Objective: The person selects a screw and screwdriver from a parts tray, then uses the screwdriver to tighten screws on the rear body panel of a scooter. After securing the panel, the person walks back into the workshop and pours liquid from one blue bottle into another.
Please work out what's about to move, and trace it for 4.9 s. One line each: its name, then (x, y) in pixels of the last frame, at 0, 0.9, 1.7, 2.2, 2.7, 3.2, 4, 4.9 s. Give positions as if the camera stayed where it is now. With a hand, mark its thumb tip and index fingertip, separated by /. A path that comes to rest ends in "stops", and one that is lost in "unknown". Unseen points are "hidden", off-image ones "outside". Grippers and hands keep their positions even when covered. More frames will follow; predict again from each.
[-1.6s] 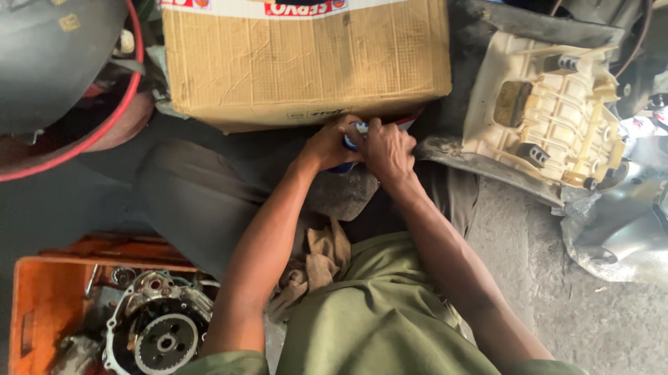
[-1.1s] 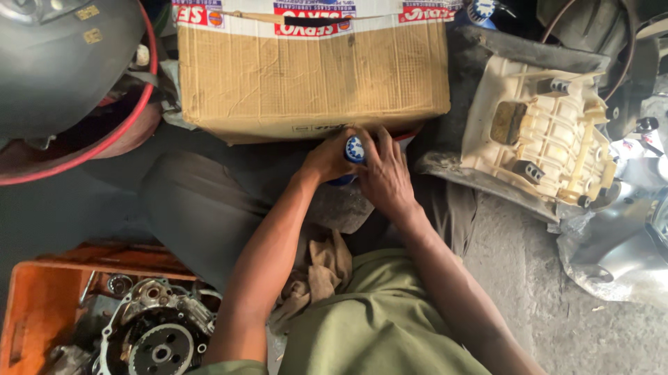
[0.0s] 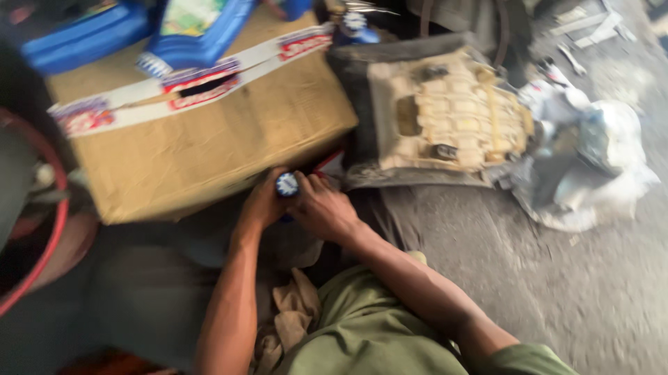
small blue oil bottle with cap: (286, 198) (289, 177) (211, 233) (133, 263) (101, 273) stops
small blue oil bottle: (357, 31) (357, 31) (357, 31) (357, 31) (342, 28) (342, 20) (268, 209) (249, 208)
blue and white bottle cap: (355, 21) (355, 21) (355, 21) (355, 21) hidden hidden (264, 194) (249, 186)
left hand: (303, 194)/(290, 163) (299, 176)/(290, 152) (208, 224)/(171, 231) (138, 252)/(65, 279) (152, 216)/(114, 205) (263, 195)/(230, 161) (293, 221)/(267, 178) (281, 215)/(248, 174)
right hand: (290, 206)/(297, 174) (301, 186)/(294, 167) (295, 203)/(287, 177) (376, 31)/(372, 22) (341, 39)/(346, 18) (375, 8)/outside (274, 197)/(270, 171) (291, 179)/(257, 186)

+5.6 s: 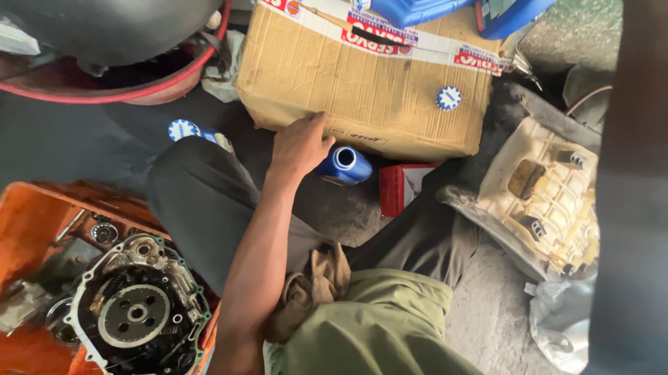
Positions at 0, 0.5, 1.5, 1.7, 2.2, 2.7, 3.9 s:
large blue oil bottle: (511, 16) (478, 73) (336, 73) (329, 63) (274, 56) (389, 119) (413, 156)
blue and white bottle cap: hidden hidden (355, 50) (352, 31) (343, 38) (321, 79) (321, 79)
left hand: (334, 137)/(326, 120) (436, 154)/(408, 76) (351, 115)/(311, 47) (338, 108)/(293, 40) (290, 91)/(221, 35) (380, 162)/(354, 75) (347, 182)/(367, 148)
right hand: (551, 26)/(581, 23) (504, 9)/(535, 24) (360, 93)/(347, 48) (339, 66)/(332, 22) (324, 43)/(326, 22) (385, 165)/(399, 80) (440, 180)/(434, 128)

